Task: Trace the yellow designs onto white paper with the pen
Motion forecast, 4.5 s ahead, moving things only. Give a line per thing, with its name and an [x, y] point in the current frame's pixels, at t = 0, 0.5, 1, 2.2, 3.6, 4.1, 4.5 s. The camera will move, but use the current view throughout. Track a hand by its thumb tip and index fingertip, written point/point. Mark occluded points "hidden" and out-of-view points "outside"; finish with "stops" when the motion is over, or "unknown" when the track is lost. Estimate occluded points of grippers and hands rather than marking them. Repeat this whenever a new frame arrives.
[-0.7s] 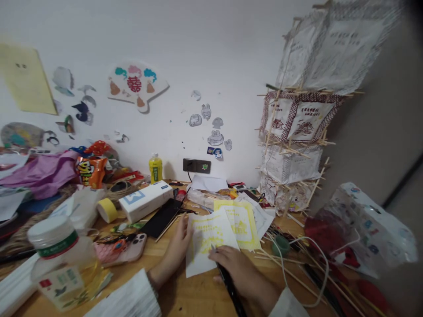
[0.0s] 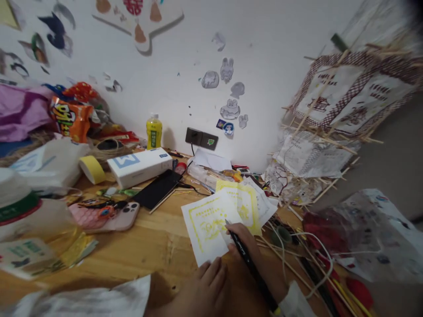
black pen with yellow end: [252, 267] [253, 264] [244, 232] [241, 232] stops
left hand: [225, 295]/[228, 279] [228, 303]/[230, 284] [228, 306]/[229, 287] stops
right hand: [231, 244]/[226, 230] [226, 244]/[218, 232] [216, 238]/[221, 249] stops

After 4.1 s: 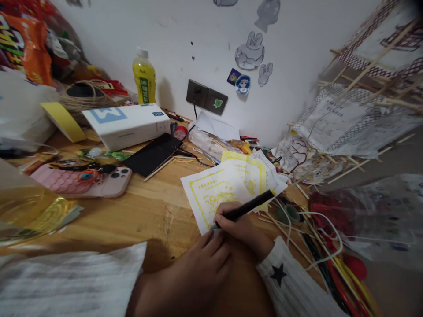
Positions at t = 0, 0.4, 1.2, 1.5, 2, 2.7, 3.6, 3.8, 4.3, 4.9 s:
black pen with yellow end: [244, 209] [246, 207] [250, 207] [263, 215] [248, 238] [259, 234] [251, 236] [251, 234] [251, 230] [256, 223]
white paper with thin yellow border design: [213, 198] [213, 198] [213, 198] [212, 199] [204, 197] [188, 209] stops
left hand: [226, 275]/[227, 259] [225, 275]/[228, 258] [225, 276]/[228, 258] [228, 275]/[230, 257] [226, 280]/[225, 265] [232, 286]/[228, 270] [231, 297]/[231, 277] [232, 294]/[231, 273] [230, 296]/[228, 275] [229, 295]/[229, 276]
right hand: [217, 217]/[221, 224] [218, 215]/[223, 222] [220, 210]/[225, 219] [228, 201]/[228, 201] [219, 216]/[215, 205] [224, 220]/[218, 213] [213, 236]/[217, 245] [214, 235]/[218, 244] [214, 229]/[218, 239] [219, 225]/[221, 232]

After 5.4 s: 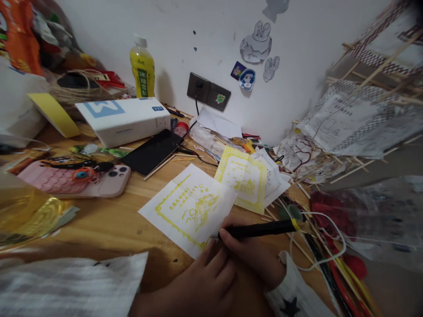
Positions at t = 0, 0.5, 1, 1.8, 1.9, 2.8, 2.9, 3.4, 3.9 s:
black pen with yellow end: [256, 230] [259, 226] [261, 222] [262, 227] [260, 228] [263, 223] [262, 223] [264, 221] [261, 223]
right hand: [218, 231]/[222, 238] [221, 224]/[223, 232] [227, 219]/[228, 227] [224, 225]/[227, 234] [223, 227]/[226, 235] [227, 220]/[230, 229] [225, 221]/[229, 230] [230, 217]/[232, 226] [226, 223]/[229, 230]

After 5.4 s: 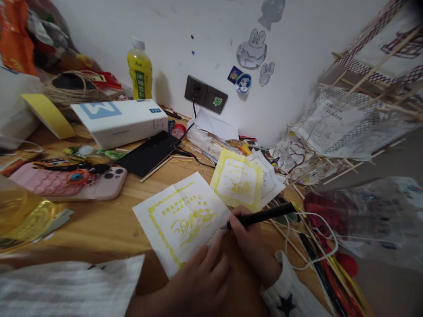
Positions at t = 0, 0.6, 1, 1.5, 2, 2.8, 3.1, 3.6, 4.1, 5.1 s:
black pen with yellow end: [259, 217] [259, 216] [263, 214] [260, 213] [279, 221] [258, 242] [258, 238] [252, 229] [249, 233] [248, 229]
white paper with thin yellow border design: [183, 222] [183, 222] [183, 222] [183, 221] [186, 222] [189, 219] [193, 214] stops
left hand: [231, 289]/[228, 269] [229, 289]/[225, 273] [228, 289]/[227, 269] [228, 291]/[229, 270] [232, 299]/[233, 275] [236, 297]/[235, 274] [232, 307]/[228, 284] [231, 298]/[233, 270] [229, 306]/[230, 279] [229, 301]/[230, 276]
right hand: [230, 216]/[232, 225] [230, 216]/[231, 224] [235, 212]/[237, 220] [234, 211]/[233, 219] [244, 206]/[242, 214] [215, 239]/[215, 249] [219, 227]/[217, 226] [215, 240]/[217, 242] [212, 244]/[212, 245] [213, 238]/[214, 242]

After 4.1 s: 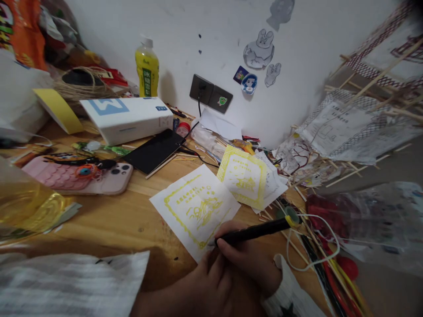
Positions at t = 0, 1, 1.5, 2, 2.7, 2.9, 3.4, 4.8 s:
black pen with yellow end: [252, 232] [251, 228] [256, 223] [255, 223] [256, 224] [255, 224] [258, 219] [261, 225]
white paper with thin yellow border design: [196, 210] [196, 211] [196, 210] [196, 210] [195, 211] [195, 211] [194, 214] [192, 221]
right hand: [215, 242]/[215, 243] [216, 236]/[217, 240] [221, 231]/[223, 234] [220, 229]/[220, 232] [221, 229]/[221, 232] [220, 230]/[220, 233] [227, 224]/[228, 227] [226, 229]/[226, 234]

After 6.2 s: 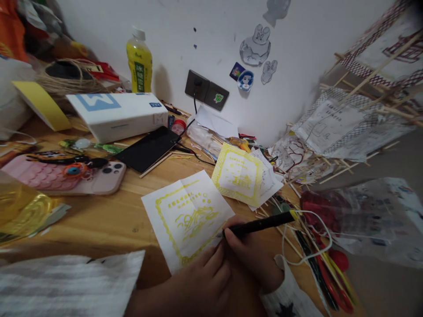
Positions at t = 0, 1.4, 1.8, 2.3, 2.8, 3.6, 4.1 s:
black pen with yellow end: [258, 225] [258, 223] [260, 218] [260, 218] [263, 209] [262, 208] [266, 222]
white paper with thin yellow border design: [189, 219] [189, 219] [189, 219] [189, 219] [189, 219] [189, 219] [193, 228]
left hand: [230, 295]/[229, 273] [228, 296]/[226, 276] [228, 297]/[227, 276] [229, 292]/[228, 274] [228, 297]/[231, 272] [227, 299]/[229, 270] [199, 198]/[199, 195]
right hand: [224, 230]/[225, 234] [225, 229]/[224, 233] [231, 221]/[229, 226] [229, 221]/[228, 226] [235, 215]/[237, 222] [236, 212]/[237, 219] [247, 201]/[241, 197]

